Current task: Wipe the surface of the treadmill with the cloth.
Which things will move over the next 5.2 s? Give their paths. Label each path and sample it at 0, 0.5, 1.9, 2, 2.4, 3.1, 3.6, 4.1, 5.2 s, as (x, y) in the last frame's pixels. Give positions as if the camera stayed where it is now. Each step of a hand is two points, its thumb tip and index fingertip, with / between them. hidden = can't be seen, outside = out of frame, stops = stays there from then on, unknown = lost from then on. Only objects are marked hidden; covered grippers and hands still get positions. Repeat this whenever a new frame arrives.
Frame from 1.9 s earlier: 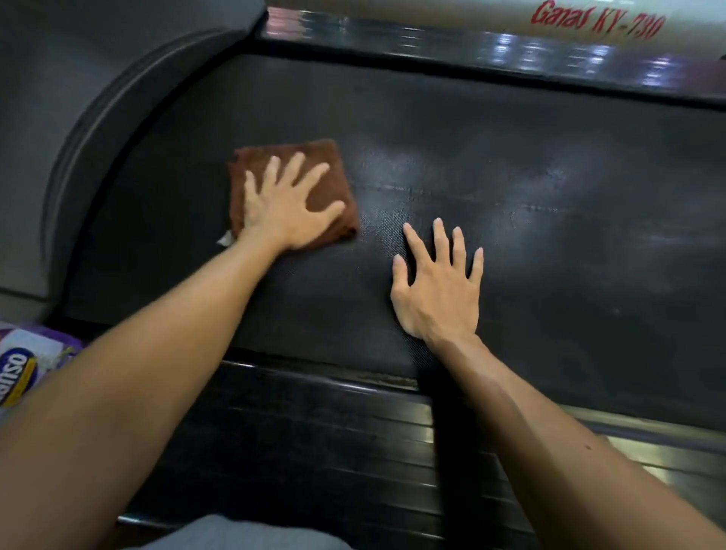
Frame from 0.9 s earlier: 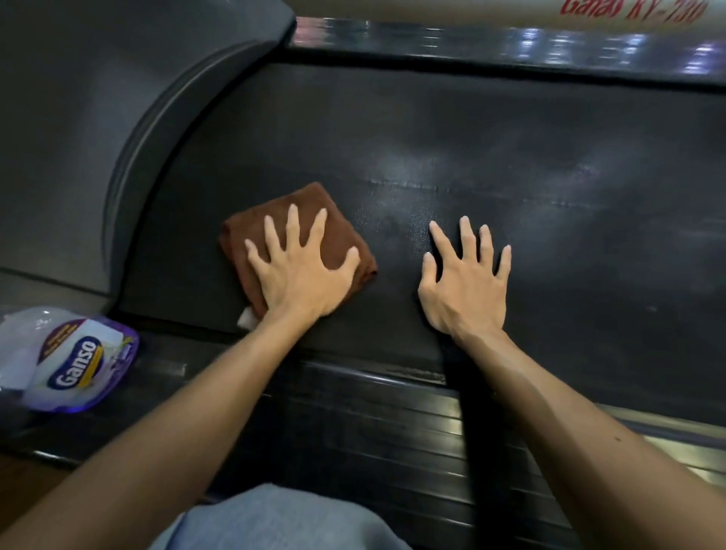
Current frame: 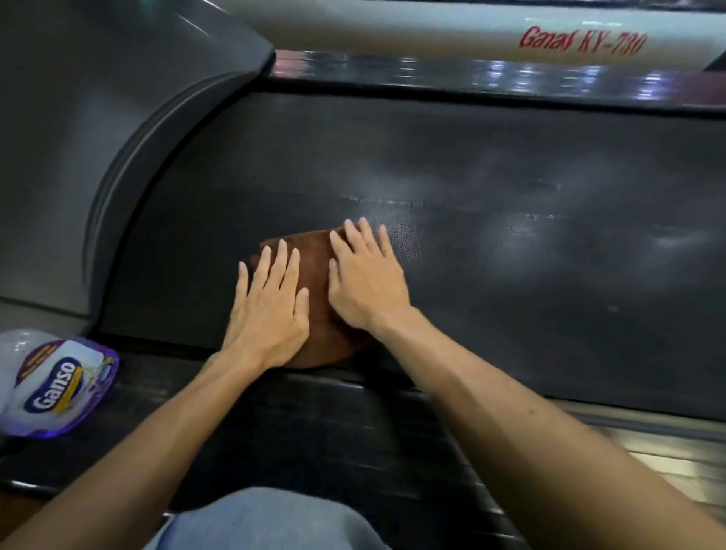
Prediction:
folded brown cloth: (313, 297) (442, 282) (484, 260) (454, 243) (456, 244) (404, 222) (386, 184) (444, 190) (374, 170)
left hand: (300, 288)/(288, 249) (432, 275)/(425, 230) (316, 270)/(306, 233) (315, 271)/(306, 234) (315, 269)/(306, 233) (315, 271)/(305, 234) (317, 269)/(306, 231) (306, 258)/(297, 215) (306, 258)/(289, 213)
right hand: (334, 258)/(336, 227) (461, 260)/(473, 228) (436, 233)/(465, 209) (404, 219)/(430, 195) (412, 227)/(428, 195) (376, 229)/(382, 202) (353, 190)/(365, 165) (402, 187)/(439, 165) (337, 179)/(353, 159)

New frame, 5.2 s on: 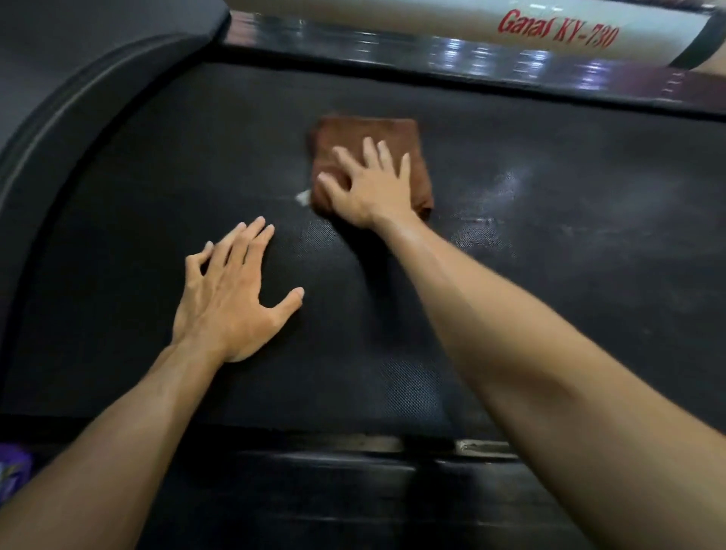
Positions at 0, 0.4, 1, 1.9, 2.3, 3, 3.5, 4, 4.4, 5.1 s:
folded brown cloth: (370, 168) (415, 160) (364, 167) (421, 150) (442, 178) (388, 146) (403, 151) (315, 174) (346, 136) (239, 123)
left hand: (299, 286)/(270, 223) (300, 286)/(269, 224) (300, 285)/(268, 223) (302, 285)/(269, 223) (302, 286)/(269, 225) (300, 287)/(269, 223) (301, 286)/(269, 223) (317, 216)/(304, 179) (381, 155)/(381, 129) (282, 144)/(251, 110)
right hand: (327, 179)/(342, 153) (369, 157)/(389, 138) (323, 181)/(333, 151) (373, 153)/(395, 131) (396, 184)/(414, 158) (338, 153)/(356, 129) (356, 157)/(374, 135) (400, 220)/(421, 187) (393, 223)/(420, 192) (392, 223)/(416, 194)

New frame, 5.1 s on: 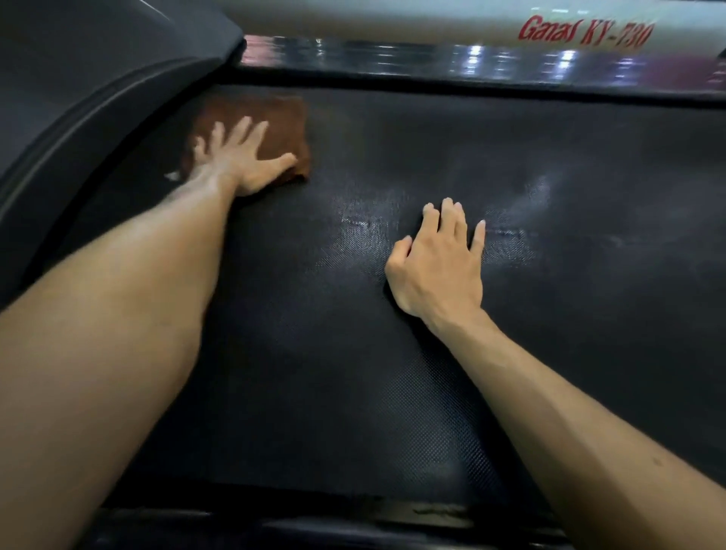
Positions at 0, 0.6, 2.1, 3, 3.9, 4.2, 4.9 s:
folded brown cloth: (247, 141) (226, 158) (236, 197) (414, 228) (429, 355) (217, 304) (471, 345)
left hand: (292, 159)/(261, 127) (272, 177)/(244, 145) (290, 213)/(252, 180) (398, 218)/(396, 181) (425, 344)/(413, 282) (190, 289)/(181, 245) (487, 354)/(463, 273)
right hand: (410, 239)/(436, 206) (409, 240)/(437, 207) (410, 237)/(437, 210) (434, 216)/(439, 184) (451, 330)/(457, 274) (368, 318)/(382, 250) (536, 300)/(546, 225)

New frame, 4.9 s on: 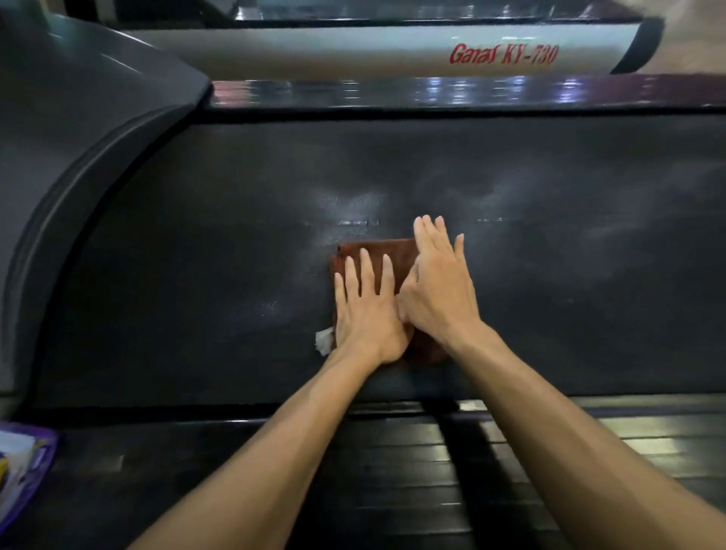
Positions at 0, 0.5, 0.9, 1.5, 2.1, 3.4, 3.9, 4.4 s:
folded brown cloth: (388, 302) (409, 301) (488, 287) (481, 267) (476, 327) (461, 252) (468, 252) (484, 245)
left hand: (402, 308)/(381, 253) (341, 302)/(333, 261) stops
right hand: (423, 264)/(427, 213) (366, 292)/(381, 247) (443, 276)/(456, 240) (428, 262)/(447, 224) (425, 329)/(433, 275) (411, 252)/(428, 216) (417, 250)/(434, 214) (436, 243)/(450, 216)

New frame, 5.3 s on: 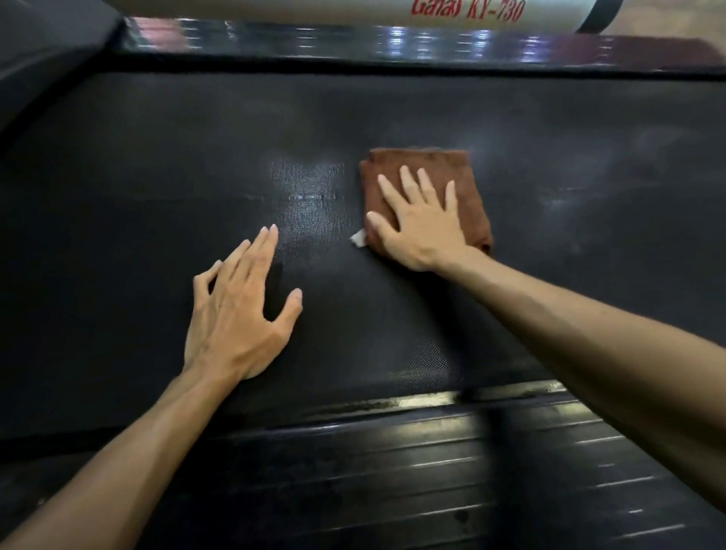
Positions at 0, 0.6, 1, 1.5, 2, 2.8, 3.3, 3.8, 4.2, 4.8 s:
folded brown cloth: (423, 204) (358, 213) (358, 214) (357, 215) (409, 217) (409, 164) (385, 146) (370, 127) (414, 136) (417, 187)
left hand: (296, 291)/(271, 226) (306, 298)/(258, 222) (308, 301)/(261, 223) (308, 303)/(261, 224) (302, 296)/(282, 242) stops
right hand: (369, 214)/(384, 173) (274, 251)/(319, 183) (276, 251)/(319, 183) (278, 245)/(320, 184) (371, 222)/(366, 194) (362, 171)/(365, 144) (343, 156)/(345, 132) (327, 131)/(333, 109) (372, 137)/(387, 119) (370, 197)/(375, 165)

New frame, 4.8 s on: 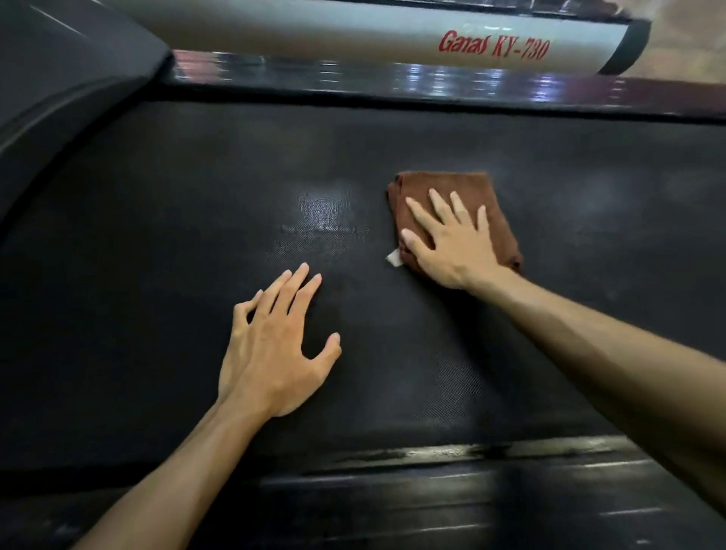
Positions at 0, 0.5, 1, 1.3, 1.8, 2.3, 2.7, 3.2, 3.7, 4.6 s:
folded brown cloth: (451, 225) (462, 323) (335, 269) (346, 361) (344, 323) (334, 330) (336, 325) (533, 224) (649, 326) (681, 356)
left hand: (336, 332)/(318, 275) (361, 321)/(340, 267) (384, 277)/(375, 234) (403, 376)/(404, 317) (399, 341)/(384, 268) (371, 420)/(368, 315) (343, 363)/(313, 291) (541, 243)/(544, 198) (680, 366)/(680, 312) (560, 324)/(520, 271)
right hand: (405, 232)/(409, 201) (500, 297)/(484, 251) (515, 289)/(497, 249) (486, 283)/(465, 246) (411, 294)/(409, 247) (409, 310)/(389, 249) (361, 300)/(350, 257) (559, 211)/(551, 183) (666, 306)/(653, 265) (652, 335)/(652, 275)

